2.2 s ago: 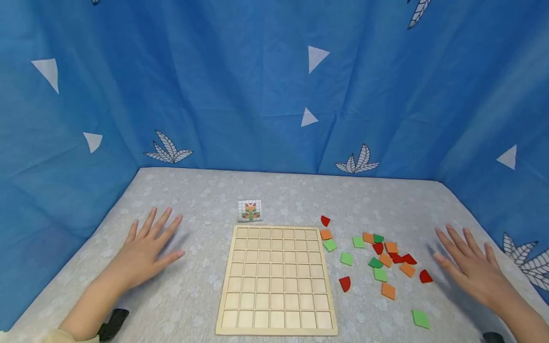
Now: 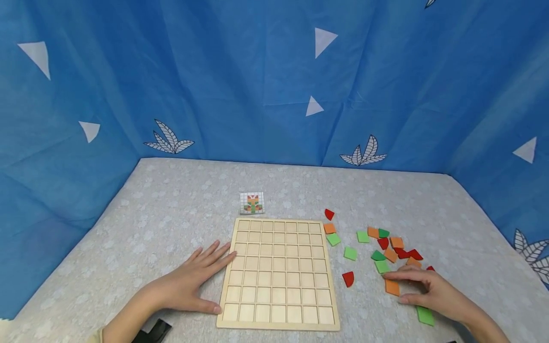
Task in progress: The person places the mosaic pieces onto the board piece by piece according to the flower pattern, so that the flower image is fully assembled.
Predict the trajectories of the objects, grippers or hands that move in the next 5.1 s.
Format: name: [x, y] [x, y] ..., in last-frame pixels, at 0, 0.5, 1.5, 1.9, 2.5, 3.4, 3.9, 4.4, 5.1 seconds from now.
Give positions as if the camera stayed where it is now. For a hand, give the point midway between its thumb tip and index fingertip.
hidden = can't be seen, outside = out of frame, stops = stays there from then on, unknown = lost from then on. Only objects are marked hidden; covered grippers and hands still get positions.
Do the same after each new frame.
orange square tile: [392, 287] [392, 287] [389, 284] [390, 284] [393, 281] [385, 253] [322, 230] [282, 233] [273, 244]
right hand: [394, 288] [392, 287] [390, 285] [390, 285] [392, 284] [388, 252] [324, 230] [283, 232] [272, 242]

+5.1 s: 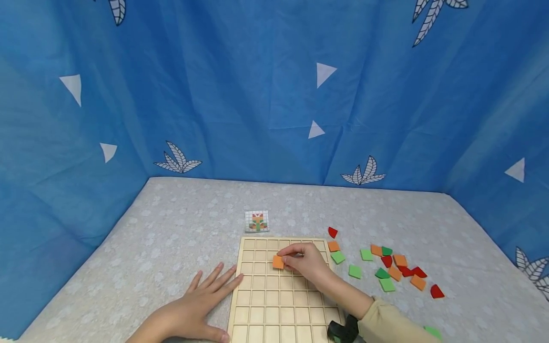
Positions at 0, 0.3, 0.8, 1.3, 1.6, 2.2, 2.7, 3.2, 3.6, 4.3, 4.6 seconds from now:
right hand: [278, 260] [276, 263] [275, 265] [275, 265] [274, 267] [273, 269] [276, 260] [318, 242] [334, 238] [335, 243] [334, 245]

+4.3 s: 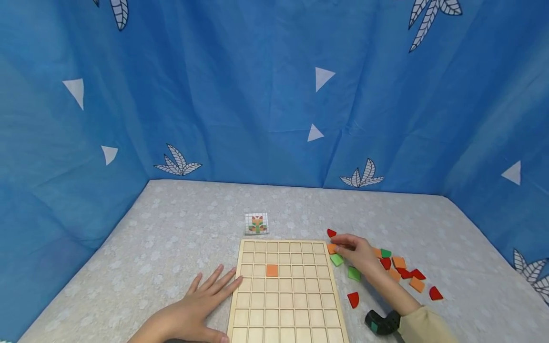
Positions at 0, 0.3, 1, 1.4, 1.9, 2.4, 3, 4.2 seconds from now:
orange square tile: [332, 249] [332, 248] [334, 250] [334, 251] [335, 251] [336, 250] [324, 247] [287, 262]
right hand: [334, 245] [333, 247] [334, 249] [336, 250] [338, 248] [340, 246] [328, 243] [290, 259]

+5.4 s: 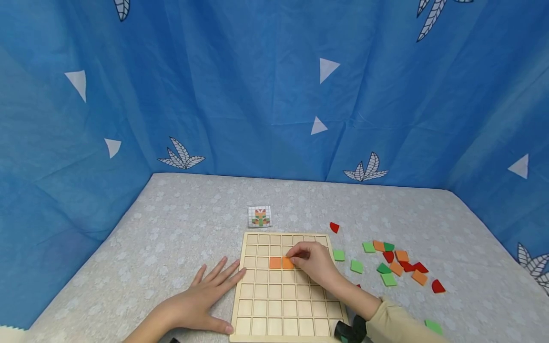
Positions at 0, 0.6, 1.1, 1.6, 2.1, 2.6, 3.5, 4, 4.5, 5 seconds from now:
orange square tile: [402, 255] [402, 255] [402, 255] [402, 255] [402, 255] [402, 255] [402, 255] [404, 254] [407, 254] [409, 243]
right hand: [288, 262] [287, 261] [288, 260] [301, 244] [347, 236] [391, 235] [405, 248] [404, 254] [408, 247] [412, 239]

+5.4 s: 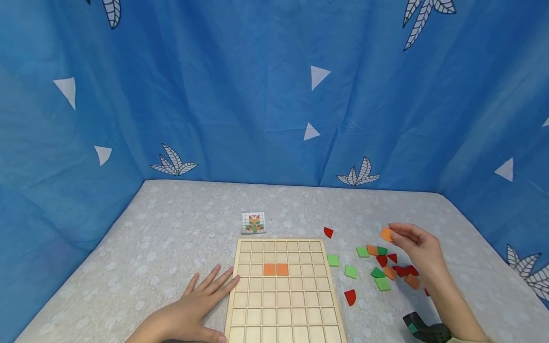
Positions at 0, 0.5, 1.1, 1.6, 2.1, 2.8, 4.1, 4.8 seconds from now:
orange square tile: [387, 234] [344, 229] [311, 249] [297, 263] [295, 269] stops
right hand: [393, 231] [348, 225] [314, 247] [299, 258] [295, 264] [294, 269] [304, 261] [340, 273]

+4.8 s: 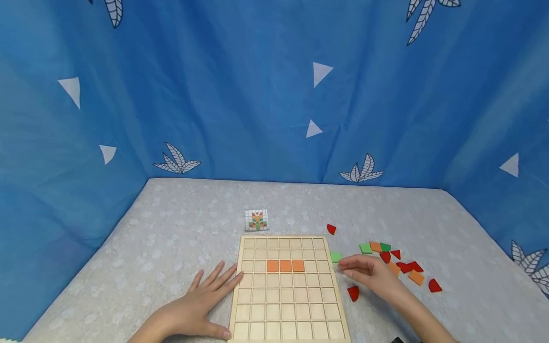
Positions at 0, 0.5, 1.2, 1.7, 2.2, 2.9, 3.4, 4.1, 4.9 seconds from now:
light green square tile: [355, 267] [355, 267] [353, 264] [354, 264] [354, 264] [350, 261] [305, 274] [288, 287] [286, 294]
right hand: [343, 270] [355, 266] [355, 267] [355, 267] [355, 268] [354, 261] [306, 273] [289, 286] [286, 295]

